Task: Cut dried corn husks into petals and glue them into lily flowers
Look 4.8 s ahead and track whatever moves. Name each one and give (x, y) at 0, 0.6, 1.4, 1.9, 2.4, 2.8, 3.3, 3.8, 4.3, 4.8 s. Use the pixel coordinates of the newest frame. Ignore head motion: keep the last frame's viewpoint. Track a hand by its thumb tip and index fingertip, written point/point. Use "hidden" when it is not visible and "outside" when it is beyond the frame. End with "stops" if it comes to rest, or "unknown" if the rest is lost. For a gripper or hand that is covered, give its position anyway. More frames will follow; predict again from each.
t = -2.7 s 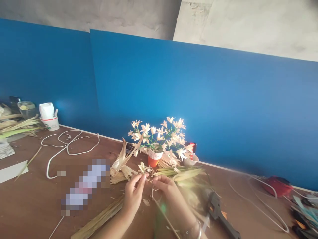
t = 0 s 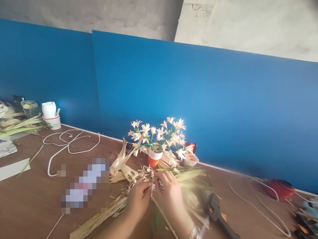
small corn husk lily flower: (151, 177) (152, 177) (151, 176) (148, 175) (148, 175) (151, 176) (154, 179) (156, 183) (155, 179) (155, 180)
left hand: (150, 185)/(151, 197) (151, 185)/(154, 191) (151, 184)/(154, 192) (149, 181)/(156, 180) (148, 182)/(153, 185) (151, 182)/(150, 195) (152, 185)/(150, 198) (151, 187)/(149, 200) (152, 186)/(153, 181) (150, 185)/(153, 185)
right hand: (159, 181)/(153, 178) (159, 180)/(154, 176) (159, 179)/(156, 176) (160, 174)/(155, 178) (156, 176)/(152, 176) (155, 182)/(152, 180) (156, 179)/(152, 185) (157, 178)/(156, 186) (159, 177)/(159, 181) unknown

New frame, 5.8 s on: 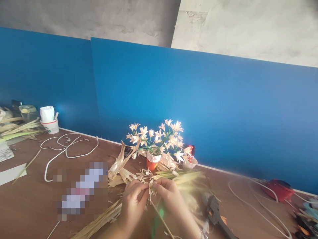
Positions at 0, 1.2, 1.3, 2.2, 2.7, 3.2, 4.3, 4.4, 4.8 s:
black hot glue gun: (215, 212) (215, 212) (215, 212) (215, 212) (213, 212) (163, 199) (160, 196) stops
small corn husk lily flower: (151, 184) (151, 183) (151, 182) (157, 188) (150, 179) (149, 176) stops
left hand: (145, 187)/(151, 188) (145, 186)/(148, 188) (147, 186)/(149, 186) (153, 191)/(154, 192) (154, 186)/(153, 189) (152, 182)/(151, 186) stops
right hand: (153, 185)/(154, 191) (156, 183)/(162, 192) (158, 183)/(163, 190) (169, 181)/(168, 185) (226, 226)/(219, 212) (161, 198)/(165, 205) (154, 197)/(160, 204) (155, 196)/(161, 205) (157, 196)/(162, 205)

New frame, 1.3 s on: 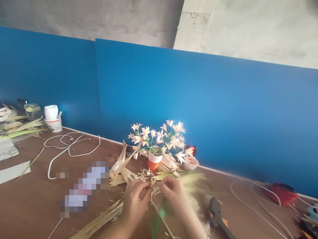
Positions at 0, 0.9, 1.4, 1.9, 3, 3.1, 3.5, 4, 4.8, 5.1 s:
black hot glue gun: (216, 214) (216, 214) (214, 214) (165, 199) (161, 196) stops
small corn husk lily flower: (153, 183) (159, 189) (151, 179) (150, 176) stops
left hand: (148, 186)/(151, 186) (154, 191)/(155, 192) (155, 186)/(155, 189) (153, 182)/(152, 186) stops
right hand: (160, 183)/(164, 190) (170, 181)/(169, 185) (227, 229)/(220, 214) (162, 198)/(166, 206) (155, 197)/(161, 204) (156, 197)/(162, 205) (158, 196)/(163, 205) (159, 197)/(163, 206) stops

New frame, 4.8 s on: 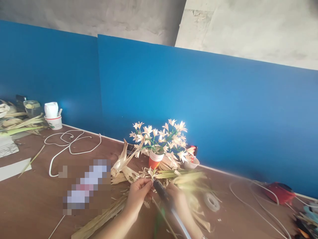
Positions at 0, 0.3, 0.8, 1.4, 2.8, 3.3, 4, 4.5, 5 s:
black hot glue gun: (163, 195) (163, 194) (164, 194) (187, 197) (214, 212) stops
small corn husk lily flower: (152, 175) (152, 174) (152, 174) (161, 191) (149, 171) (149, 171) (149, 171) (149, 172) (152, 175)
left hand: (155, 181)/(155, 185) (155, 180)/(154, 184) (154, 180)/(154, 184) (157, 194)/(161, 197) (149, 176)/(150, 178) (149, 177)/(150, 179) (149, 177)/(150, 178) (150, 177)/(150, 179) (152, 182)/(152, 184)
right hand: (160, 194)/(165, 205) (161, 196)/(166, 205) (161, 194)/(164, 204) (180, 205)/(181, 207) (151, 204)/(147, 202) (151, 203)/(146, 202) (160, 200)/(155, 200) (154, 200)/(149, 200) (161, 184)/(156, 183)

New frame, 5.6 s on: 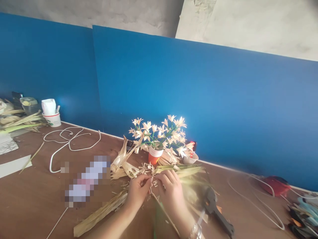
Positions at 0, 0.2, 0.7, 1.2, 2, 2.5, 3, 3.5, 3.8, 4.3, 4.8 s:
left hand: (152, 178)/(153, 183) (152, 179)/(153, 184) (153, 180)/(154, 184) (154, 182)/(155, 184) (152, 178)/(154, 178) (151, 179)/(155, 180) (149, 179)/(150, 170) (149, 179)/(152, 177) stops
right hand: (159, 178)/(156, 183) (159, 178)/(156, 183) (160, 179)/(157, 182) (160, 178)/(157, 181) (161, 178)/(160, 173) (159, 178)/(162, 188) (162, 178)/(164, 184) (158, 180)/(162, 188) (157, 180)/(160, 188) (157, 180)/(162, 188) (153, 184)/(155, 193)

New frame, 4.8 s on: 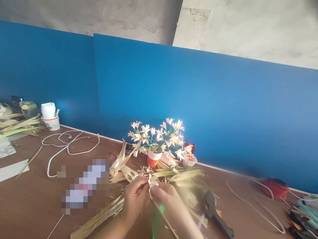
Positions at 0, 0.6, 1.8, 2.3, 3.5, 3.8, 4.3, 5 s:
small corn husk lily flower: (153, 182) (153, 184) (151, 184) (155, 188) (159, 190) (157, 188) (155, 186) (153, 185)
left hand: (147, 183)/(151, 183) (146, 185)/(152, 185) (147, 186)/(150, 185) (150, 189)/(155, 189) (155, 191)/(158, 194) (155, 190)/(156, 193) (152, 187)/(154, 190) (151, 187)/(153, 191)
right hand: (151, 187)/(154, 197) (153, 189)/(153, 197) (156, 184)/(158, 189) (158, 184)/(160, 187) (163, 180)/(163, 186) (161, 186)/(163, 189) (160, 182)/(161, 189) (157, 190)/(158, 193)

